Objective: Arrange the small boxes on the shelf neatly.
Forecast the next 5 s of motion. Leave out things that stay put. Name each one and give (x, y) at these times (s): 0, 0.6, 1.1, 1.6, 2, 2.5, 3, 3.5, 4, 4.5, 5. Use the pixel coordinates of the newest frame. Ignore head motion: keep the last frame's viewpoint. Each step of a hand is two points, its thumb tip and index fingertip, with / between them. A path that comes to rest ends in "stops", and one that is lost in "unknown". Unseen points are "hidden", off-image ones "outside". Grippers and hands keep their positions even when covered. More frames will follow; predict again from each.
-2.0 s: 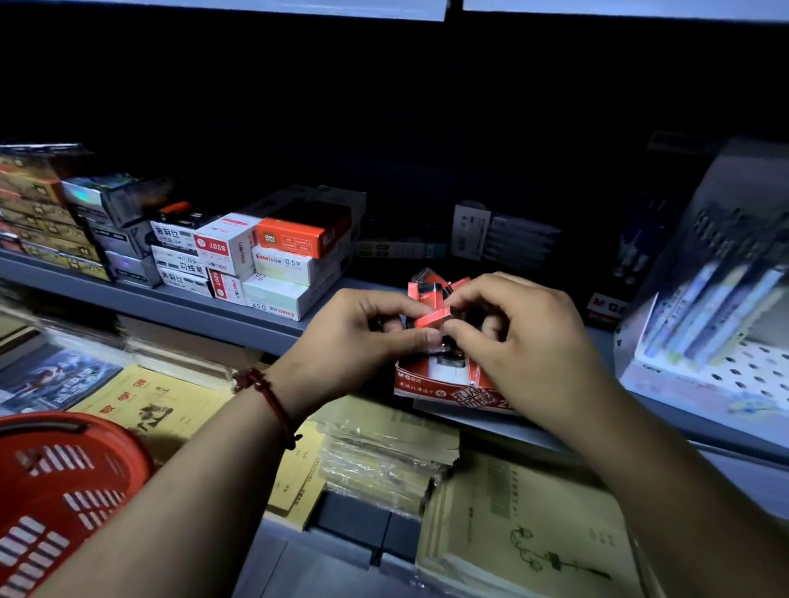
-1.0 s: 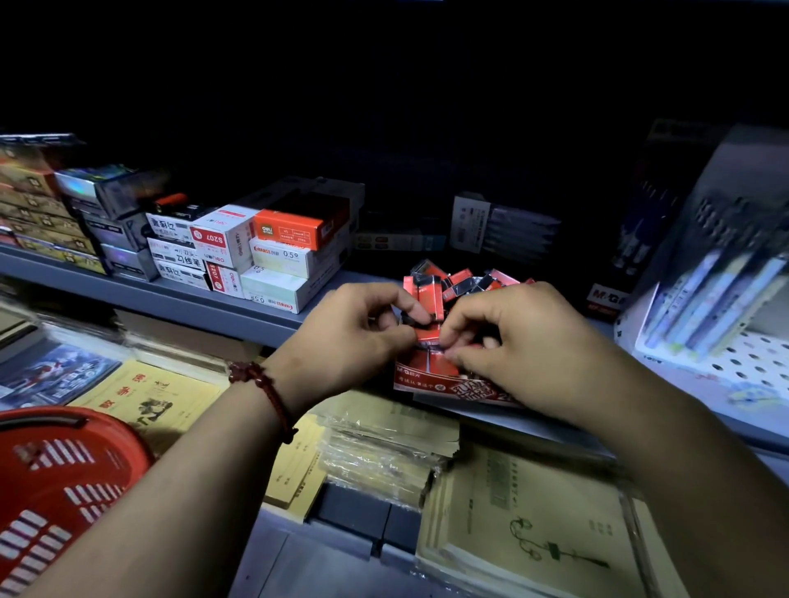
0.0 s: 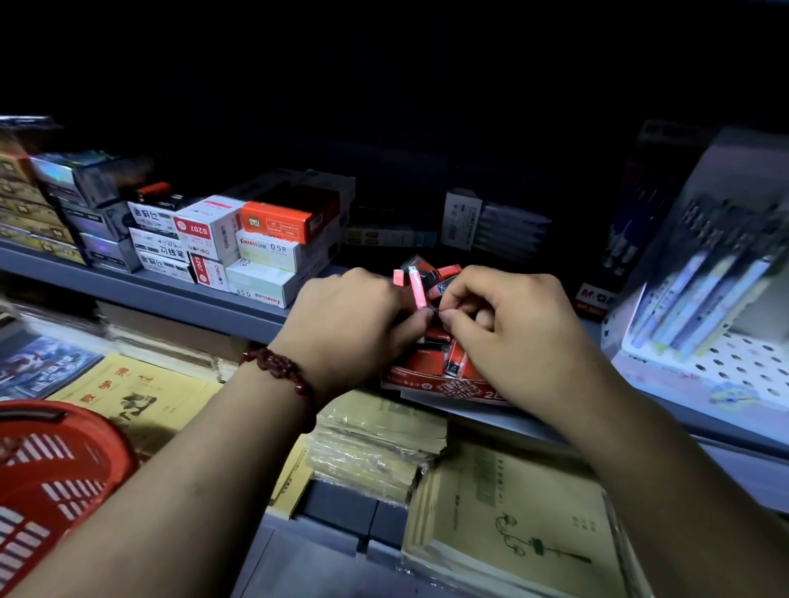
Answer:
small red 2B eraser box: (417, 289) (420, 306) (415, 338) (402, 348) stops
small red 2B eraser box: (398, 279) (398, 279) (398, 279) (398, 279) (399, 289) (395, 290) (391, 283) (402, 279) (429, 301) (434, 335) (433, 343)
left hand: (437, 305)/(399, 317) (406, 301)/(419, 318) (402, 331)/(414, 314) (404, 307)/(387, 288) (412, 316)/(412, 269) (401, 306)/(398, 282) (381, 279)/(382, 267) (381, 271)/(385, 260) (408, 311)/(420, 294) (397, 343)/(416, 342) (408, 334)/(418, 336)
right hand: (449, 310)/(446, 317) (442, 312)/(442, 306) (417, 326)/(429, 318) (409, 339)/(411, 339) (410, 335)/(414, 327) (416, 329)/(415, 322) (417, 327)/(407, 286) (423, 317)/(422, 306) (442, 292)/(448, 282) (446, 318)/(444, 308) (443, 322)/(444, 321)

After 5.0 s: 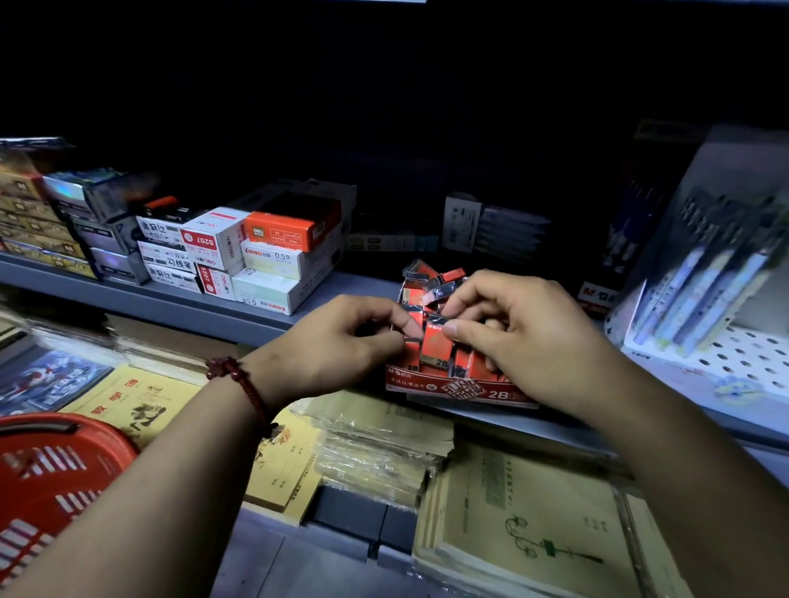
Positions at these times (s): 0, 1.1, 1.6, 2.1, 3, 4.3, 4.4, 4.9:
small red 2B eraser box: (436, 345) (436, 361) (436, 361) (436, 361) (436, 361) (436, 361) (436, 361) hidden
small red 2B eraser box: (413, 322) (411, 321) (411, 325) (402, 325) (412, 349) (410, 355) (411, 355) (407, 344)
small red 2B eraser box: hidden hidden (441, 292) (444, 280) (443, 295) (438, 327) (439, 329) (442, 338)
left hand: (411, 337)/(422, 339) (406, 321)/(416, 306) (410, 305)/(410, 304) (397, 296)/(402, 298) (410, 326)/(419, 328) (418, 342)/(417, 325) (412, 340)/(420, 326) (433, 354)/(429, 338)
right hand: (445, 324)/(447, 322) (441, 333)/(434, 316) (446, 305)/(445, 273) (462, 271)/(458, 267) (461, 273)/(456, 275) (440, 307)/(455, 300) (440, 304)/(456, 301) (446, 314)/(461, 312)

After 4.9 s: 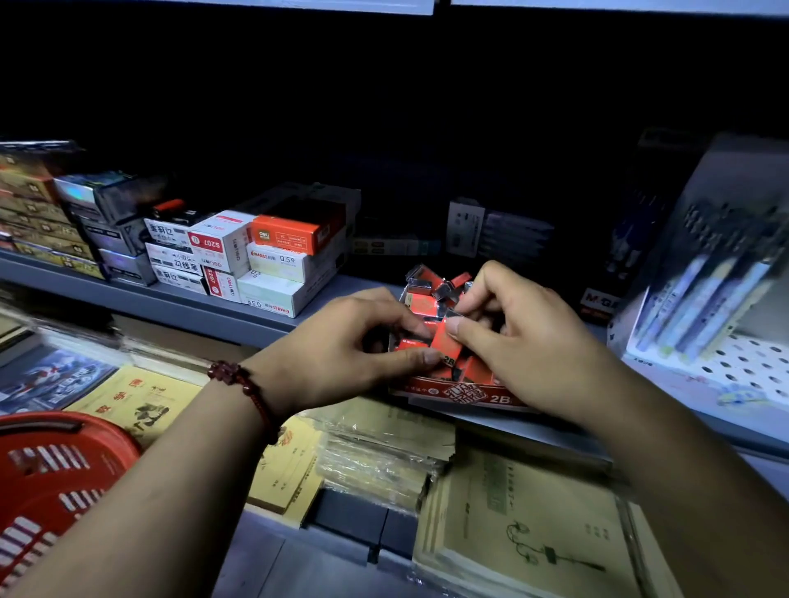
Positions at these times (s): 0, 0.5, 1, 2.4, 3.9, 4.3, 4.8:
small red 2B eraser box: (445, 343) (435, 356) stops
small red 2B eraser box: (423, 305) (423, 305) (423, 305) (459, 296) (431, 304) hidden hidden
small red 2B eraser box: hidden hidden hidden (474, 359) (475, 358) (493, 362) (512, 347)
left hand: (435, 358)/(432, 342) (419, 353)/(426, 332) (427, 396)/(435, 332) (436, 347)/(434, 308) (426, 311)/(415, 271) (500, 358)/(478, 326) (485, 348)/(486, 318)
right hand: (449, 318)/(464, 317) (431, 342)/(434, 350) (448, 329)/(435, 323) (453, 308)/(454, 281) (493, 362)/(484, 348) (501, 357)/(499, 338) (524, 333)/(525, 330)

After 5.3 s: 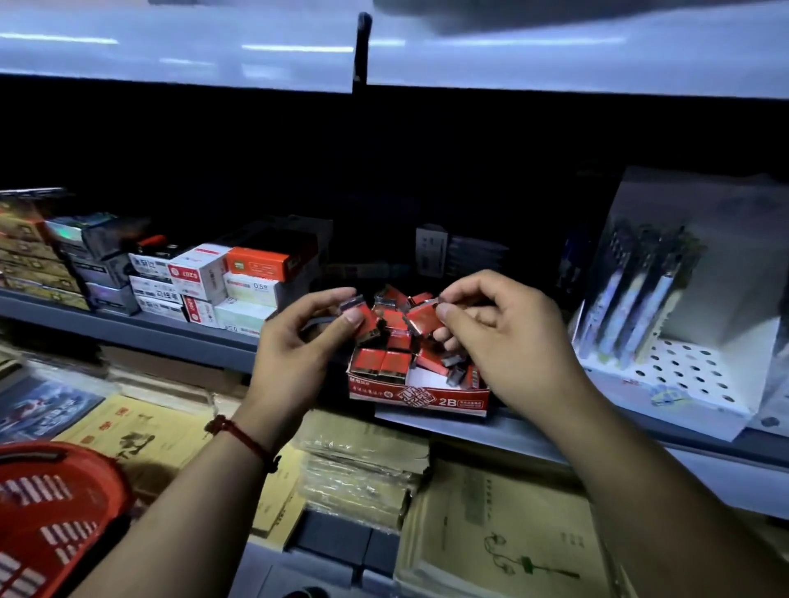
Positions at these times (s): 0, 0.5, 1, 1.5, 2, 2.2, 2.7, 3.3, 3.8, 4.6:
small red 2B eraser box: (427, 317) (416, 311) (420, 323) (418, 337) (423, 363) (418, 369) (421, 379) (417, 383) (417, 383) hidden
small red 2B eraser box: (360, 318) (380, 322) (376, 332) (374, 330) (371, 332) (370, 333) (369, 334) (368, 334) (367, 334) hidden
left hand: (355, 312)/(356, 291) (380, 323)/(379, 296) (420, 343)/(418, 306) (400, 339)/(408, 314) (392, 334)/(399, 314) (391, 333)/(398, 313) (393, 332)/(401, 314) (392, 332)/(401, 315) (390, 333)/(400, 318) (420, 350)/(424, 313)
right hand: (443, 306)/(440, 302) (435, 306)/(425, 294) (444, 318)/(434, 304) (420, 340)/(417, 317) (422, 364)/(441, 355) (423, 363)/(428, 364) (429, 361)/(420, 356) (414, 356)/(395, 336) (415, 354)/(405, 340) (439, 323)/(435, 312)

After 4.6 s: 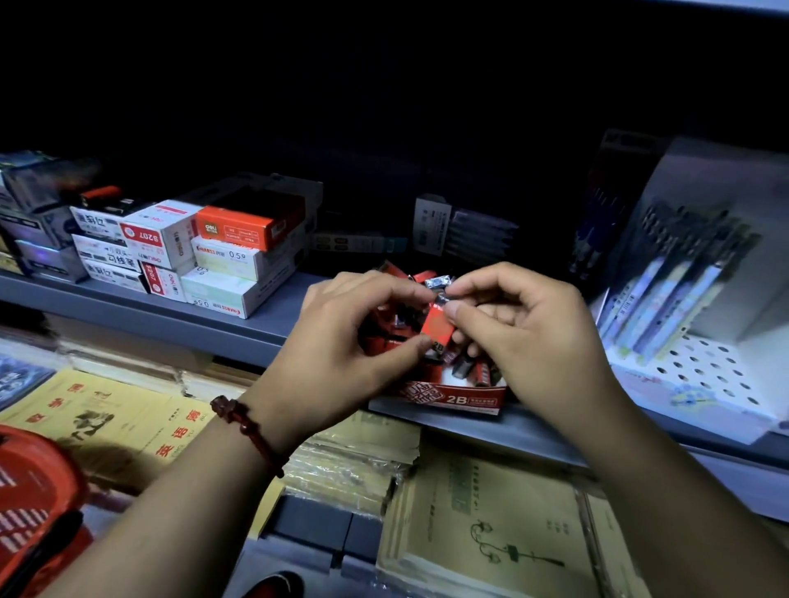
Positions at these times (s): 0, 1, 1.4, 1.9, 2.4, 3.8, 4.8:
small red 2B eraser box: (438, 327) (506, 312) (506, 305) (508, 309) (514, 313) (512, 354) (526, 356)
left hand: (429, 339)/(435, 296) (510, 355)/(465, 337) (503, 357)/(450, 333) (507, 368)/(445, 335) (516, 360)/(450, 338) (496, 337)/(452, 331) (503, 341)/(460, 328)
right hand: (451, 308)/(448, 296) (521, 292)/(520, 291) (522, 284)/(520, 283) (524, 287)/(523, 287) (530, 293)/(526, 292) (536, 315)/(511, 346) (535, 335)/(491, 341)

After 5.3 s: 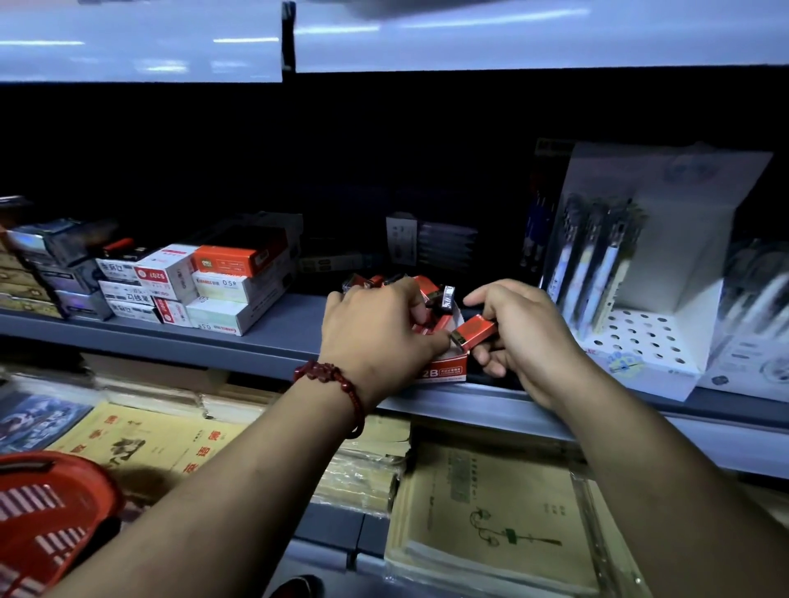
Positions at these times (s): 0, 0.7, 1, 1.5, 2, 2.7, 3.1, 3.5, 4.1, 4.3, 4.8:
small red 2B eraser box: (473, 332) (433, 333) (426, 355) (425, 358) (425, 358) (425, 358) (425, 358) (425, 358) (425, 358) (425, 358) hidden
small red 2B eraser box: (424, 290) (387, 283) (383, 294) (385, 307) (380, 317) (420, 318) (404, 317) (451, 329) (446, 354) (445, 357) hidden
small red 2B eraser box: hidden (363, 283) (356, 291) (365, 295) (359, 297) (368, 312) (374, 322) (380, 331) (388, 336) (385, 337) (377, 334)
left hand: (456, 325)/(414, 317) (377, 294)/(355, 279) (377, 301)/(356, 275) (380, 315)/(362, 274) (375, 344)/(354, 282) (413, 339)/(415, 299) (424, 335)/(405, 302) (399, 334)/(394, 311) (379, 330)/(390, 317) (382, 333)/(385, 318) (391, 344)/(381, 319)
right hand: (485, 309)/(465, 305) (442, 314)/(440, 312) (423, 339)/(423, 343) (432, 322)/(426, 330) (394, 344)/(397, 321) (424, 336)/(405, 288) (422, 311)/(417, 299) (464, 302)/(450, 301) (446, 336)/(434, 343) (443, 343)/(432, 345) (391, 327)/(396, 324)

